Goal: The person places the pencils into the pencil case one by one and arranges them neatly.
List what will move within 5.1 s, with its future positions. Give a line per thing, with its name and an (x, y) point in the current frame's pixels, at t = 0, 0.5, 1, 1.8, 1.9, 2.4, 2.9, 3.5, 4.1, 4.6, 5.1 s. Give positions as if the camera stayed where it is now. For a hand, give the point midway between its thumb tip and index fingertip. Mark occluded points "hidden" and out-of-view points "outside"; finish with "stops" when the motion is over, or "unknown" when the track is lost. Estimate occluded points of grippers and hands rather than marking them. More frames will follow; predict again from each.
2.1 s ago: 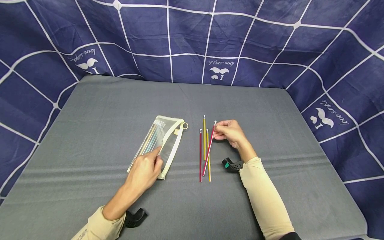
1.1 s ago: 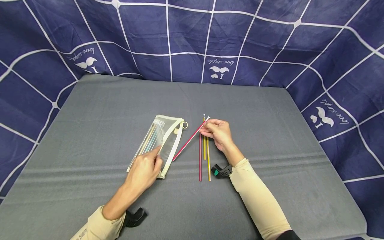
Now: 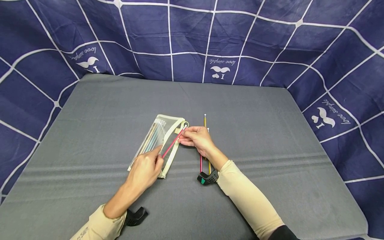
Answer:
yellow pencil: (209, 160) (209, 160) (209, 160) (209, 160) (209, 160) (209, 160) (209, 160) (209, 154) (213, 155) (216, 155) (216, 153)
right hand: (179, 135) (175, 135) (176, 134) (193, 127) (197, 127) (206, 127) (206, 135) (206, 137) (208, 139) (210, 139) (212, 136)

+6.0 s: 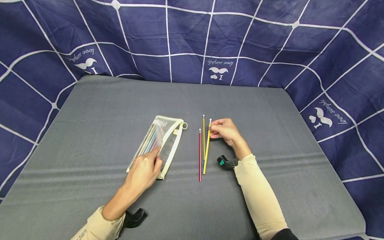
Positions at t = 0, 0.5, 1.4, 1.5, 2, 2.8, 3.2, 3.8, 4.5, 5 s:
yellow pencil: (208, 146) (201, 144) (187, 140) (187, 140) (179, 145) (171, 146) hidden hidden hidden hidden
right hand: (208, 129) (206, 127) (196, 126) (195, 127) (189, 130) (176, 135) (174, 134) (176, 133) (190, 124) (202, 117)

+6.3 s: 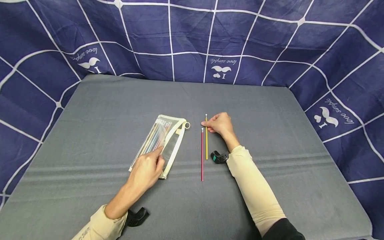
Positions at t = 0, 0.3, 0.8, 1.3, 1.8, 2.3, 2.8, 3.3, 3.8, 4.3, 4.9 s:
yellow pencil: (206, 137) (206, 137) (207, 138) (208, 138) (209, 135) (207, 131) (199, 131) (193, 132) (186, 135) (178, 142) (173, 146)
right hand: (203, 124) (204, 124) (206, 125) (207, 125) (209, 121) (209, 118) (204, 118) (200, 119) (193, 123) (183, 129) (177, 135)

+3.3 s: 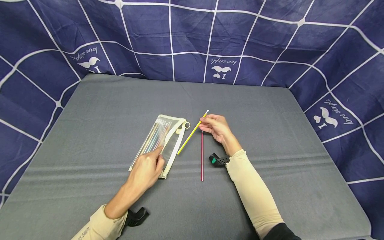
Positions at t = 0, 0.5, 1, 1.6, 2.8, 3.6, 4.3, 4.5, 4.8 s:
yellow pencil: (193, 132) (186, 135) (178, 142) (173, 146) hidden hidden hidden hidden hidden
right hand: (200, 119) (193, 123) (183, 129) (177, 134) (175, 133) (186, 128) (199, 131) (199, 134) (198, 137)

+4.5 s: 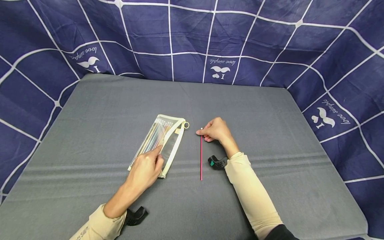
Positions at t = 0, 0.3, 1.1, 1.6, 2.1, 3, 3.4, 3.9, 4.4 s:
red pencil: (202, 154) (202, 154) (203, 153) (204, 151) (200, 149) (187, 144) (184, 141) (180, 141) (169, 145)
right hand: (198, 134) (197, 137) (198, 137) (198, 135) (197, 131) (192, 127) (191, 124) (187, 125) (175, 132)

